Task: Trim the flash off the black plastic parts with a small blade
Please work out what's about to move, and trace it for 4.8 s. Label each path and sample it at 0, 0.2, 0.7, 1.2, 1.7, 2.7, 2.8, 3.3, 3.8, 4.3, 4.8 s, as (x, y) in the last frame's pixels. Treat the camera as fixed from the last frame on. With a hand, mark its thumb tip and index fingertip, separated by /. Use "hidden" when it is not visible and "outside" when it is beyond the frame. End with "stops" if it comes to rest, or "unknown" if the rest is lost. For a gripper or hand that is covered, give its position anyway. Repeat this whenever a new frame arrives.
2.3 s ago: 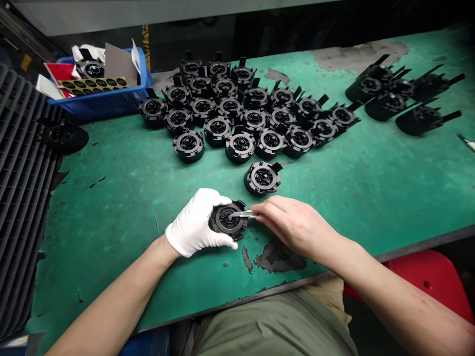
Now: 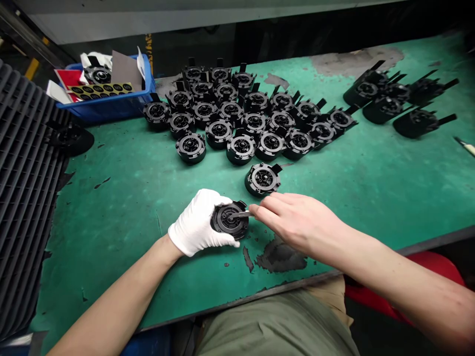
small metal trimming blade: (243, 214) (243, 213) (252, 214) (245, 214) (252, 219) (245, 222) (245, 222) (245, 220) (243, 222) (264, 201) (252, 227)
left hand: (244, 252)/(234, 211) (243, 251)/(234, 207) (241, 249)/(232, 205) (244, 252)/(234, 210) (242, 251)/(232, 200) (246, 251)/(237, 205) (246, 252)/(237, 207) (247, 251)/(237, 209) (248, 249)/(240, 213) (244, 244)/(236, 207) (238, 252)/(227, 203)
right hand: (273, 212)/(257, 214) (267, 210)/(256, 212) (267, 217)/(262, 210) (269, 213)/(257, 214) (263, 221)/(259, 220) (261, 224)/(258, 223) (262, 224)/(258, 223) (262, 224)/(258, 222) (259, 226)/(254, 224) (270, 216)/(268, 212) (254, 238)/(248, 221)

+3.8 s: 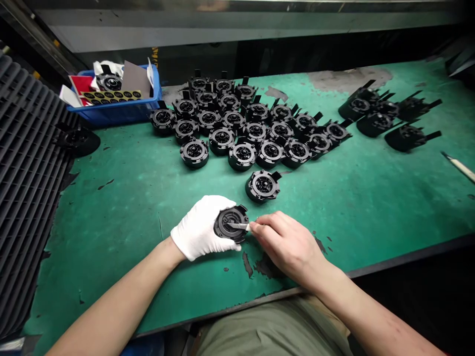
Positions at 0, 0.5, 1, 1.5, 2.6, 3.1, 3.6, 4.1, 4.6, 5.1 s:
small metal trimming blade: (243, 226) (264, 207) (252, 231) (245, 233) (246, 236) (243, 246) (255, 230) (253, 227) (250, 228) (248, 225)
left hand: (248, 253)/(240, 218) (244, 249)/(237, 212) (238, 256)/(228, 208) unknown
right hand: (259, 231)/(254, 229) (269, 221)/(267, 217) (254, 242)/(248, 226) (252, 248)/(248, 233) (257, 252)/(253, 250) (258, 256)/(249, 247) (268, 242)/(258, 229) (265, 235)/(257, 223) (269, 233)/(253, 223) (267, 224)/(253, 221)

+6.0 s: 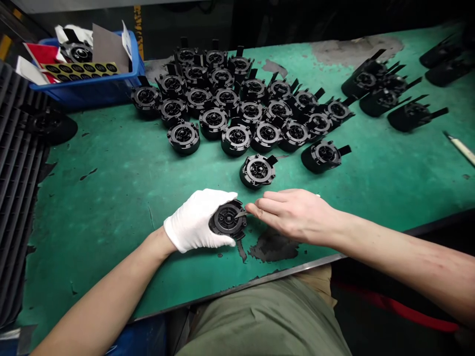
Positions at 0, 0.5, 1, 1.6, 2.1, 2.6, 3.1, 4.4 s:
right hand: (263, 211)/(250, 205) (259, 205)/(244, 204) (266, 219)/(252, 209) (267, 221)/(251, 211) (267, 220)/(253, 213) (266, 214)/(250, 208) (260, 209)/(246, 206) (269, 223)/(254, 214)

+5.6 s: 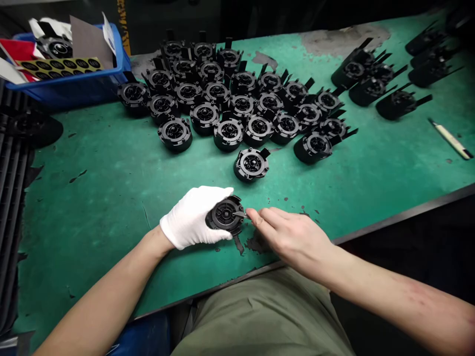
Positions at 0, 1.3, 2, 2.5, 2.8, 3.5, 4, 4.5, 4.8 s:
small metal trimming blade: (243, 215) (253, 206) (244, 207) (240, 208) stops
left hand: (233, 238)/(234, 191) (228, 233)/(228, 190) (231, 240)/(235, 196) (232, 250)/(236, 198) stops
right hand: (270, 221)/(251, 211) (264, 215)/(254, 203) (260, 209)/(248, 202) stops

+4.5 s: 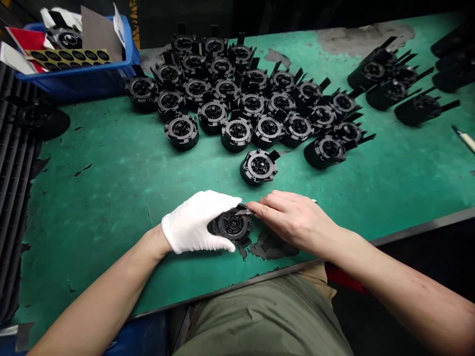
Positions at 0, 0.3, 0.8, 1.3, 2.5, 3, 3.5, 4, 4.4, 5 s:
small metal trimming blade: (244, 212) (244, 211) (244, 212) (246, 211) (243, 213) (247, 213) (255, 208) stops
left hand: (235, 254)/(244, 202) (236, 255)/(244, 202) (237, 255)/(244, 203) (237, 255)/(245, 204) (237, 254)/(244, 203) (236, 254)/(243, 204) (235, 253)/(242, 203) (233, 236)/(235, 197) (225, 226)/(234, 198) (233, 217)/(237, 199)

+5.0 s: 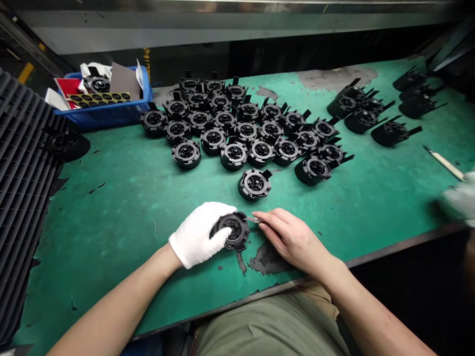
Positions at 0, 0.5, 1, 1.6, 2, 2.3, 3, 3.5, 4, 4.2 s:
small metal trimming blade: (252, 220) (254, 223) (250, 225) (252, 221) (250, 224) (251, 224) (244, 225) stops
left hand: (232, 231)/(236, 214) (228, 240)/(235, 214) (235, 248)/(238, 222) (244, 255)/(235, 224) (243, 254)/(236, 223) (243, 252)/(234, 225) (245, 252)/(236, 228) stops
right hand: (264, 228)/(254, 216) (264, 231)/(254, 216) (260, 232)/(252, 219) (263, 228)/(255, 216) (262, 232)/(254, 219) (262, 232)/(254, 220) (262, 229)/(252, 222) (270, 229)/(252, 222) (271, 234)/(255, 225) (272, 234)/(255, 225)

